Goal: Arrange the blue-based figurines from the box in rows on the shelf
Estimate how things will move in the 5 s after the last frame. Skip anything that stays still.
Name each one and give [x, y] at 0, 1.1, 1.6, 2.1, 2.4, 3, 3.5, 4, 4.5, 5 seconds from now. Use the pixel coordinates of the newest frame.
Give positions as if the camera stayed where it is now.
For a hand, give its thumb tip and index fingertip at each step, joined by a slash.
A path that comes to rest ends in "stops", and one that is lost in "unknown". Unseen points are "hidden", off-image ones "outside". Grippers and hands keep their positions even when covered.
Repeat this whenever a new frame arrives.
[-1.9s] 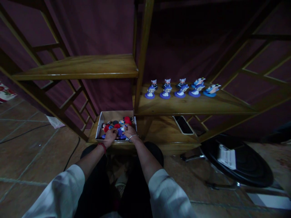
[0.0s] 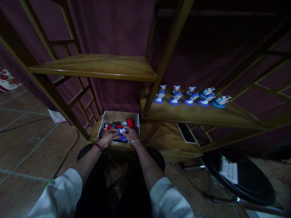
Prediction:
blue-based cat figurine: [122, 131] [122, 128] [123, 128] [123, 128] [123, 128] [122, 128] [122, 132] [117, 132] [117, 133] [109, 134]
left hand: [119, 133]/[118, 131] [118, 130]/[119, 125] [120, 130]/[120, 126] [120, 130]/[120, 126] [120, 130]/[120, 126] [120, 130]/[120, 127] [119, 133]/[119, 130] [112, 134]/[114, 128] [109, 134]/[112, 129] [102, 136]/[106, 130]
right hand: [123, 132]/[122, 129] [122, 130]/[123, 126] [123, 129]/[124, 127] [123, 130]/[123, 126] [123, 129]/[123, 125] [124, 130]/[121, 126] [124, 133]/[121, 128] [120, 134]/[118, 126] [117, 136]/[116, 128] [111, 137]/[110, 130]

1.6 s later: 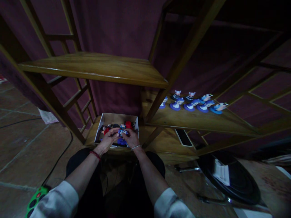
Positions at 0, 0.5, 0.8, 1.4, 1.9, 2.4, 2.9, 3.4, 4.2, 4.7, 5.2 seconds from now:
blue-based cat figurine: [123, 131] [123, 132] [123, 132] [122, 132] [123, 137] [120, 138] [120, 141] [112, 143] [120, 145] [122, 146] [126, 149]
left hand: [120, 134]/[120, 129] [120, 135]/[119, 130] [119, 134]/[119, 130] [120, 134]/[120, 131] [119, 138]/[119, 134] [114, 141]/[116, 135] [112, 142]/[114, 136] [105, 146]/[108, 138] [112, 150]/[115, 139] [116, 149]/[118, 141] [121, 147]/[123, 141]
right hand: [122, 133]/[123, 131] [122, 134]/[123, 129] [122, 133]/[122, 129] [123, 134]/[121, 130] [124, 138]/[121, 133] [123, 141]/[120, 132] [120, 144]/[119, 135] [114, 146]/[113, 137] [122, 146]/[123, 137] [125, 148]/[123, 139] [130, 151]/[126, 141]

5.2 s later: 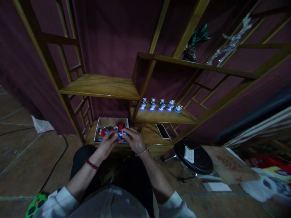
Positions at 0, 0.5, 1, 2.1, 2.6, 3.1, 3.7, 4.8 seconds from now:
blue-based cat figurine: [121, 135] [125, 137] [132, 136] [148, 132] [152, 130] [156, 126] [156, 119] [149, 112]
left hand: [118, 134]/[119, 132] [122, 136]/[123, 134] [129, 136]/[130, 134] [142, 133]/[143, 129] [149, 132]/[149, 128] [154, 128]/[153, 125] [154, 123]/[153, 119] [149, 126]/[149, 119]
right hand: [123, 136]/[121, 130] [128, 137]/[124, 133] [135, 138]/[132, 132] [148, 134]/[148, 125] [153, 132]/[153, 126] [157, 128]/[156, 123] [155, 122]/[155, 115] [148, 114]/[147, 109]

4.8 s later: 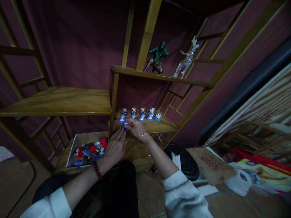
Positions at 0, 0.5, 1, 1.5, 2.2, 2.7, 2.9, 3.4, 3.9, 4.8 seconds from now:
left hand: [126, 141]/[126, 132] [126, 140]/[127, 132] [126, 140]/[128, 131] [126, 142]/[128, 134] [126, 142]/[126, 134] [125, 142]/[126, 134] [125, 142]/[125, 134] [125, 142]/[125, 134] [124, 146]/[126, 137] [111, 161]/[118, 153]
right hand: [125, 126]/[124, 121] [125, 126]/[123, 121] [125, 126]/[124, 121] [125, 127]/[124, 121] [125, 128]/[124, 123] [124, 128]/[123, 123] [125, 128]/[123, 123] [125, 128]/[124, 125] [131, 129]/[130, 124] [117, 152]/[114, 150]

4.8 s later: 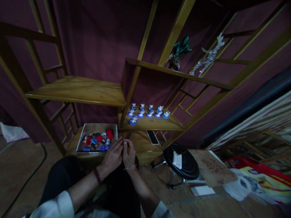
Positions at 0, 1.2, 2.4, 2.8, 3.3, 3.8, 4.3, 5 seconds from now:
blue-based cat figurine: [104, 148] [104, 148] [104, 148] [103, 147] [104, 146] [104, 146] [107, 144] [109, 143]
left hand: [120, 150]/[127, 144] [100, 156]/[101, 150] [101, 154]/[101, 149] [98, 156]/[101, 149] [98, 155]/[101, 147] [98, 154]/[103, 148] [99, 154]/[103, 150] [98, 152]/[102, 150]
right hand: [126, 143]/[123, 141] [110, 150]/[106, 150] [107, 149]/[105, 146] [107, 147]/[105, 145] [105, 148]/[104, 145] [104, 149]/[105, 144] [107, 145]/[106, 143] [109, 145]/[108, 141]

